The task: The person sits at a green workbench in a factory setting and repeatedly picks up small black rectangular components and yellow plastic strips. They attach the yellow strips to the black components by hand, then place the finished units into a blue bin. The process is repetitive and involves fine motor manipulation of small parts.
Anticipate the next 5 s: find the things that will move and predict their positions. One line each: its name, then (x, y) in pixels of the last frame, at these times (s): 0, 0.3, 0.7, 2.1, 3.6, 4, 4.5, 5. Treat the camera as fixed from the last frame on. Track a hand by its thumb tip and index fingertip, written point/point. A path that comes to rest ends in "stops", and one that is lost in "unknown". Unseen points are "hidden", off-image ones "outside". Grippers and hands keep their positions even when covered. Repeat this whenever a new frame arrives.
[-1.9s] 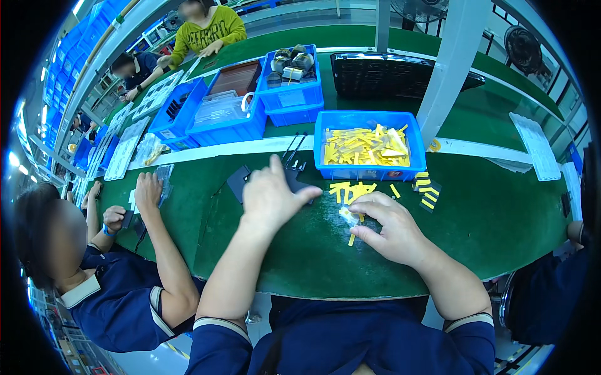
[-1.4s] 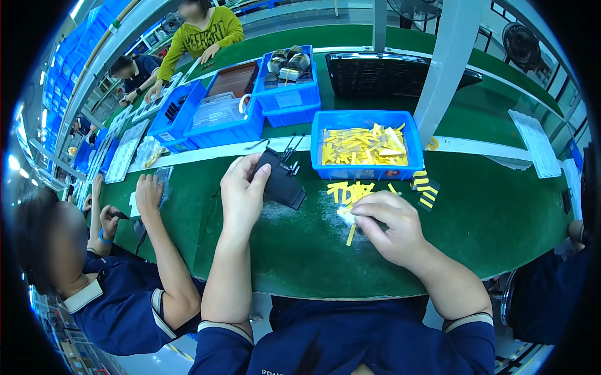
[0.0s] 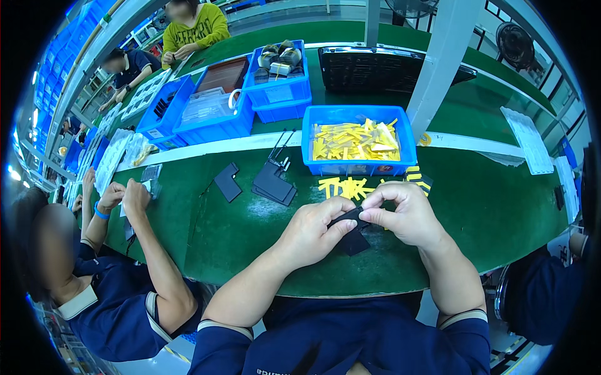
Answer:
black L-shaped component with wire: (351, 232) (350, 231) (352, 232) (355, 229) (354, 215) (357, 217) stops
left hand: (352, 225)/(350, 211) (346, 223)/(347, 211) (349, 225)/(351, 213) (349, 217)/(346, 207) (347, 212)/(342, 198) (347, 213)/(344, 205) (349, 216)/(346, 208) (342, 212)/(342, 208)
right hand: (362, 216)/(364, 208) (365, 214)/(364, 208) (370, 218)/(371, 212) (357, 221)/(364, 214) (360, 204)/(359, 197) (359, 204)/(356, 197) stops

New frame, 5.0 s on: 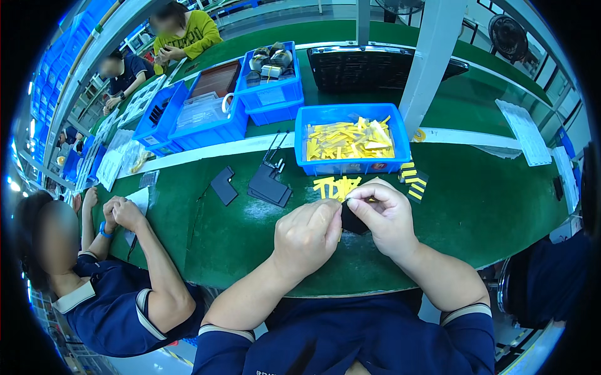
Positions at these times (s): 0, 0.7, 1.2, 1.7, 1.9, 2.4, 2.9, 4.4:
black L-shaped component with wire: (352, 218) (351, 218) (352, 219) (351, 219) (349, 218) (348, 220) (353, 212) (338, 223)
right hand: (352, 203)/(350, 199) (354, 204)/(352, 200) (354, 205)/(353, 200) (353, 207)/(352, 201) (354, 206)/(353, 201) (352, 210)/(351, 204) (362, 200)/(361, 195) (358, 211)/(355, 204)

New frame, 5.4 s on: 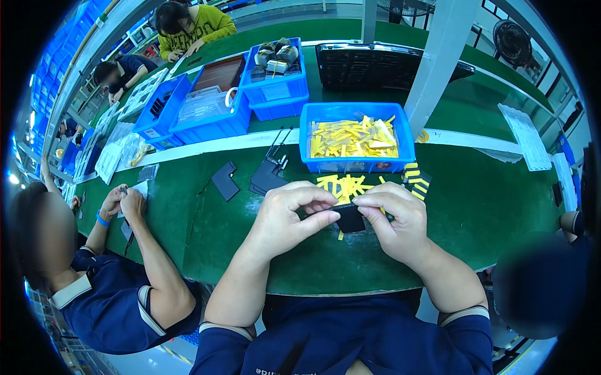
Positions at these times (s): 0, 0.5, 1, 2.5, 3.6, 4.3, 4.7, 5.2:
black L-shaped component with wire: (348, 217) (340, 224) (222, 177) stops
black L-shaped component with wire: (268, 177) (268, 177) (268, 177) (350, 218) (350, 229) (352, 231) (352, 223) (354, 224)
left hand: (332, 212)/(331, 203) (332, 211)/(331, 206) (210, 167)/(212, 168) (348, 210)/(342, 196) (350, 220)/(347, 204) (351, 222)/(351, 207) (356, 221)/(351, 207) (356, 220)/(353, 210)
right hand: (363, 208)/(361, 201) (356, 212)/(354, 201) (351, 216)/(347, 196) (370, 196)/(370, 191) (362, 211)/(362, 205) (371, 215)/(372, 207) (368, 212)/(368, 207) (364, 214)/(366, 206)

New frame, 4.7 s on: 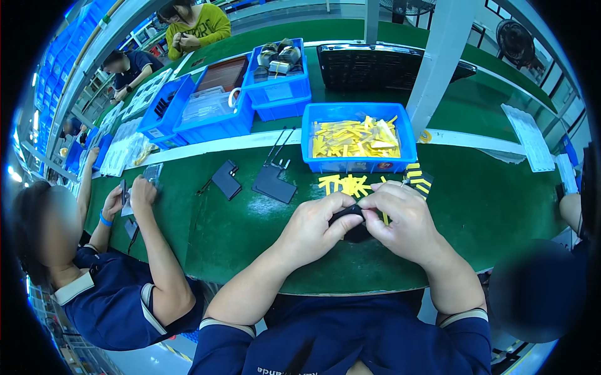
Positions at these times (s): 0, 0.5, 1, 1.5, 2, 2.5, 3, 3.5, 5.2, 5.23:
black L-shaped component with wire: (353, 223) (355, 223) (352, 218) (353, 230) (349, 245) (347, 227) (355, 222) stops
left hand: (357, 221)/(353, 207) (357, 220)/(355, 210) (349, 205)/(347, 199) (351, 218)/(349, 212) (351, 231)/(351, 227) (352, 213)/(347, 194) (354, 215)/(349, 190) (354, 212)/(347, 196) (346, 212)/(344, 208) (346, 212)/(344, 207)
right hand: (369, 212)/(369, 206) (364, 214)/(366, 206) (358, 214)/(363, 207) (356, 224)/(364, 216) (354, 237)/(363, 229) (358, 215)/(356, 200) (356, 206)/(351, 202) (362, 199)/(360, 197) (360, 204)/(360, 200) (360, 204)/(361, 200)

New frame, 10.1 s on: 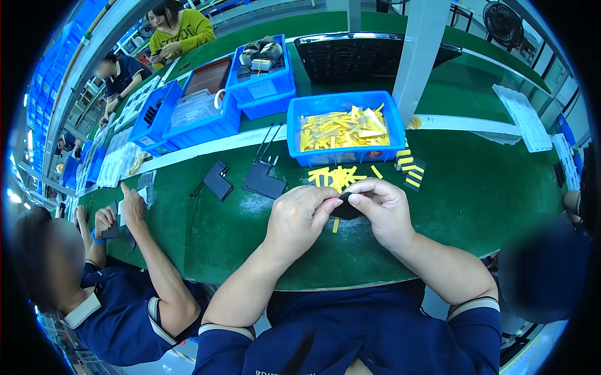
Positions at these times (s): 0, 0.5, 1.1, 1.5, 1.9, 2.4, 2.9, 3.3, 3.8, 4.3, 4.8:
black L-shaped component with wire: (345, 208) (346, 205) (343, 215) (343, 217) (336, 222) (332, 222) (219, 174) (221, 182) (213, 179) stops
black L-shaped component with wire: (264, 181) (264, 181) (264, 181) (264, 181) (264, 181) (264, 181) (264, 181) (264, 181) (264, 177) (338, 204) (350, 215)
left hand: (336, 203)/(331, 197) (332, 201)/(329, 196) (335, 204)/(330, 198) (333, 203)/(329, 198) (334, 206)/(332, 200) (329, 201)/(327, 197) (206, 164)/(209, 164) (216, 164)/(201, 160) (273, 188)/(241, 161) (334, 195)/(330, 183) (349, 208)/(345, 199)
right hand: (351, 198)/(348, 191) (357, 195)/(353, 185) (359, 195)/(359, 191) (357, 196)/(357, 191) (352, 202)/(351, 197) (351, 207)/(350, 196) (348, 205)/(344, 178) (346, 212)/(340, 192) (346, 214)/(339, 197) (368, 188)/(366, 175) (364, 195)/(363, 184)

